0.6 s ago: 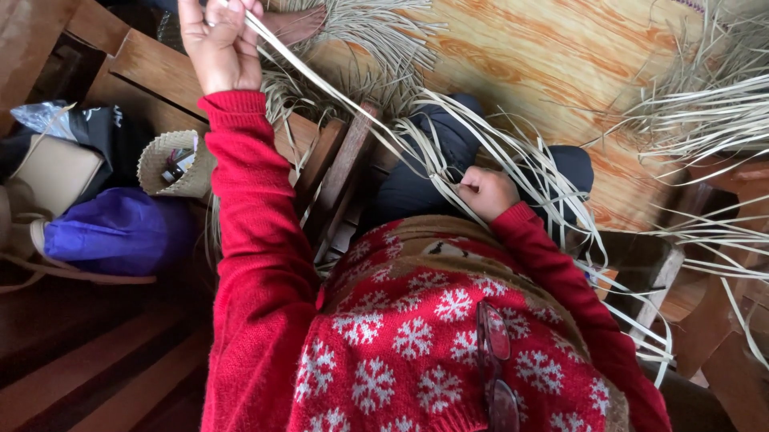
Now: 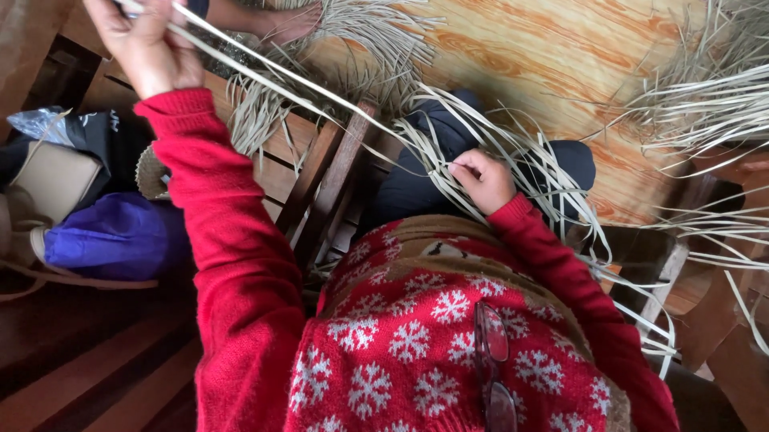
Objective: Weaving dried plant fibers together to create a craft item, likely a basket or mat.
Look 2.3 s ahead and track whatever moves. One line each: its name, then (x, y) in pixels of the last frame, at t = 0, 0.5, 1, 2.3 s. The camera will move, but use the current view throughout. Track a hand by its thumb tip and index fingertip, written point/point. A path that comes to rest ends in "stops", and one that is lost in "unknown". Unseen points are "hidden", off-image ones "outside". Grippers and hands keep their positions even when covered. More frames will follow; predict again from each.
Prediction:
bundle of dried palm strips: (514, 162) (510, 154) (502, 156) (499, 156)
long pale palm strands: (258, 72) (184, 61) hidden hidden
long pale palm strands: hidden hidden (371, 111) (254, 105)
left hand: outside (297, 131)/(287, 146) (392, 128)/(395, 116) (180, 60)/(187, 51)
right hand: (451, 169)/(454, 174) (453, 165)/(453, 161) (415, 167)/(410, 160) (433, 163)/(429, 162)

